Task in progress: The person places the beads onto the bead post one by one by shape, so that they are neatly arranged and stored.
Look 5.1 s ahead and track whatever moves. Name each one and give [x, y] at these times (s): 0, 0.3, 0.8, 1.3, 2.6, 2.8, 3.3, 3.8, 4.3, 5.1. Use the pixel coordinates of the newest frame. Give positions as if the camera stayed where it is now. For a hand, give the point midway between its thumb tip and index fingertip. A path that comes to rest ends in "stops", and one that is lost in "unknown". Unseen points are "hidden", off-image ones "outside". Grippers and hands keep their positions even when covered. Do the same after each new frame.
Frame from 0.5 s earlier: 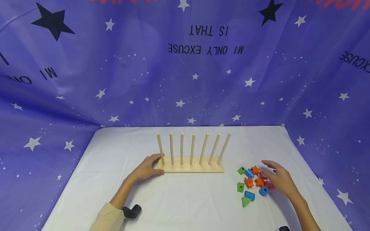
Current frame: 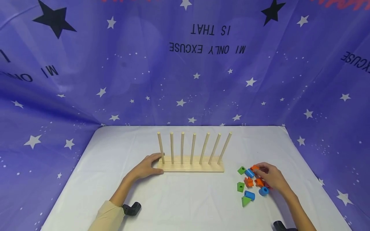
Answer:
orange star bead: [254, 169] [252, 167] [251, 157] [240, 144] [160, 129] [159, 131] [159, 134] [162, 151] [163, 160] [163, 161]
right hand: [254, 170] [252, 169] [250, 158] [238, 145] [156, 130] [155, 131] [156, 134] [159, 151] [161, 161] [194, 169]

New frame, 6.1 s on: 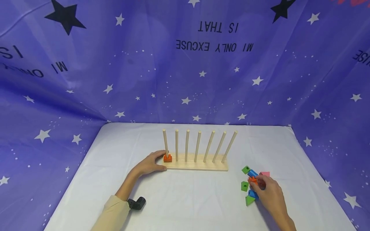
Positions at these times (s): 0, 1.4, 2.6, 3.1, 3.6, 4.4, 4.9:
orange star bead: [253, 180] [210, 144] [169, 128] [164, 128] [165, 134] [167, 154] [167, 155]
right hand: [254, 182] [210, 146] [165, 129] [159, 128] [163, 133] [167, 155] [180, 160]

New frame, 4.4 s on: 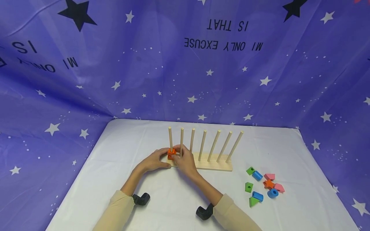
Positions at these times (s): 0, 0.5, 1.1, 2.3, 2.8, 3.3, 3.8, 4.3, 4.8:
orange star bead: [269, 184] [269, 184] [269, 184] [268, 183] [268, 177] [247, 166] [230, 163] [213, 152] [191, 132]
right hand: [172, 153] [185, 159] [256, 175] [268, 185] [267, 178] [246, 167] [229, 162] [211, 153] [189, 133]

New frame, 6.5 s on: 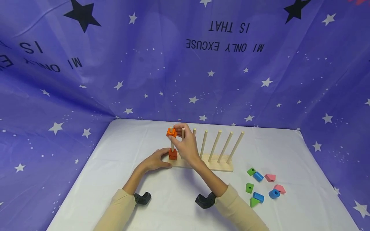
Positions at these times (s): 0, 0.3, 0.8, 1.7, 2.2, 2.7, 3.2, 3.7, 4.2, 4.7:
orange star bead: [172, 133] [173, 146] stops
blue cylinder bead: [258, 176] [258, 176] [258, 176] [258, 176] [259, 175] [259, 177] [261, 160] [235, 141] [196, 127] [184, 126]
right hand: [170, 132] [171, 145] [175, 149] [252, 173] [260, 178] [260, 179] [261, 160] [234, 144] [193, 127] [181, 127]

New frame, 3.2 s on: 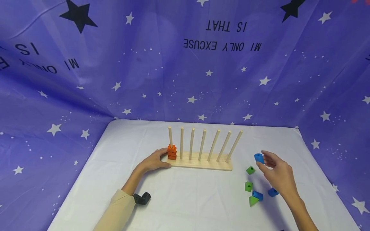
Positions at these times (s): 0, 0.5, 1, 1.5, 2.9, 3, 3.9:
blue cylinder bead: [259, 158] [233, 140] [194, 126] [182, 125] [181, 155] stops
right hand: [260, 159] [232, 143] [192, 127] [179, 126] [179, 156] [179, 156] [195, 162]

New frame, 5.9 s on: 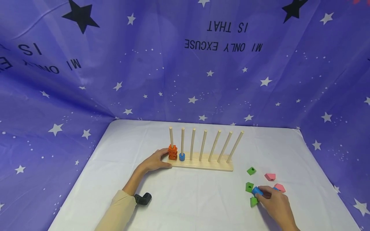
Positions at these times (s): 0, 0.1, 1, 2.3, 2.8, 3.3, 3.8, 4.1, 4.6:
blue cylinder bead: [257, 192] [258, 191] [200, 147] [182, 142] [182, 153] stops
right hand: [257, 193] [257, 191] [198, 148] [180, 142] [180, 153] [189, 162] [244, 176] [278, 192] [276, 195]

